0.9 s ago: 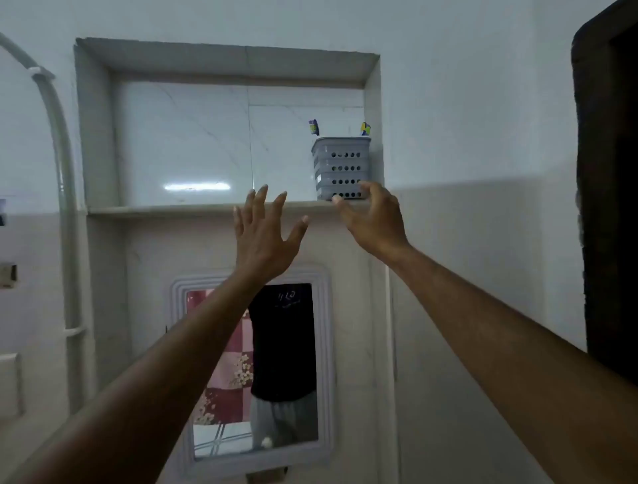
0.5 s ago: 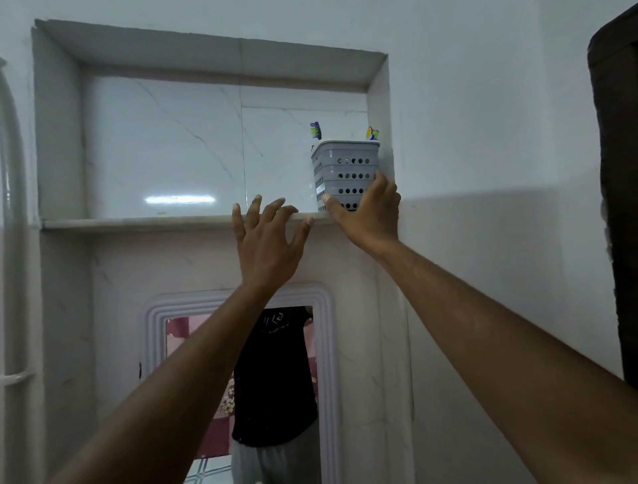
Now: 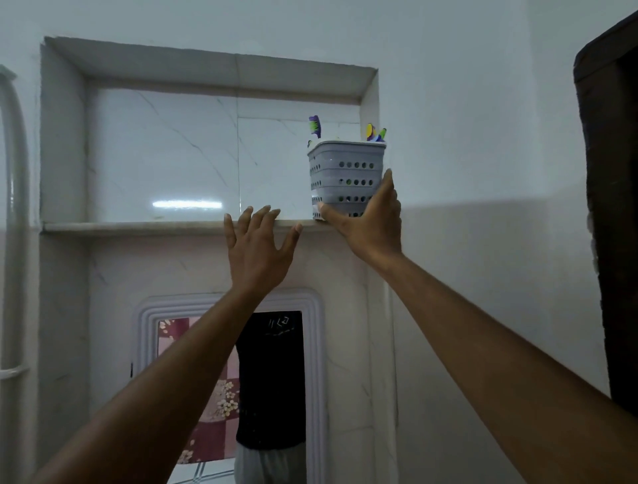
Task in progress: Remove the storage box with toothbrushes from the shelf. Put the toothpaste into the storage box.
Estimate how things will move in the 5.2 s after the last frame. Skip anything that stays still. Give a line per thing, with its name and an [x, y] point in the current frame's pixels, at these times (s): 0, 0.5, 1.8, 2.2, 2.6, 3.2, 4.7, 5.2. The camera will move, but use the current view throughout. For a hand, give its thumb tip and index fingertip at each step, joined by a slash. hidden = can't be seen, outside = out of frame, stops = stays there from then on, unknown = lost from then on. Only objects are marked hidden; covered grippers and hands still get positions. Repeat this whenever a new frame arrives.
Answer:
grey perforated storage box with toothbrushes: [347, 180] [387, 272] outside outside outside outside outside outside
left hand: [296, 225]/[277, 212] [303, 317]/[284, 293] outside outside outside outside outside outside
right hand: [319, 205]/[385, 170] [350, 313]/[412, 270] outside outside outside outside outside outside

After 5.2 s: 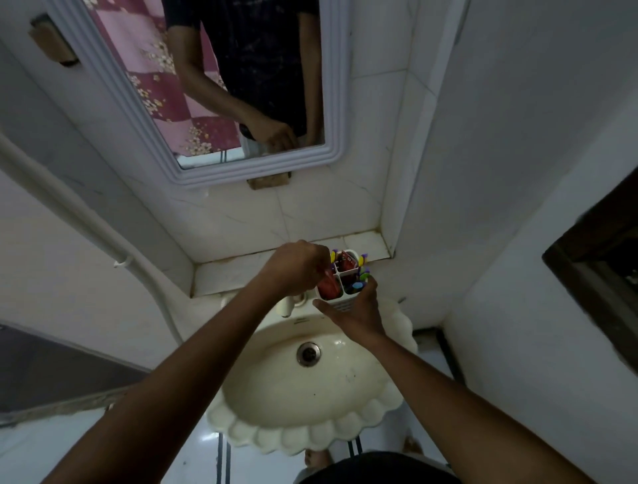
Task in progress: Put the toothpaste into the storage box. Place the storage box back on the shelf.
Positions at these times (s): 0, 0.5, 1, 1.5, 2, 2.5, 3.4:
grey perforated storage box with toothbrushes: [344, 283] [344, 284] [341, 280] [350, 239] [395, 87] outside hidden
left hand: [320, 271]/[325, 264] [327, 273]/[328, 271] [304, 251]/[301, 248] [294, 218]/[284, 209] [297, 56]/[270, 41] outside unknown
right hand: [312, 303]/[356, 273] [313, 302]/[357, 272] [314, 302]/[359, 269] [325, 242]/[367, 222] [356, 46]/[435, 24] unknown

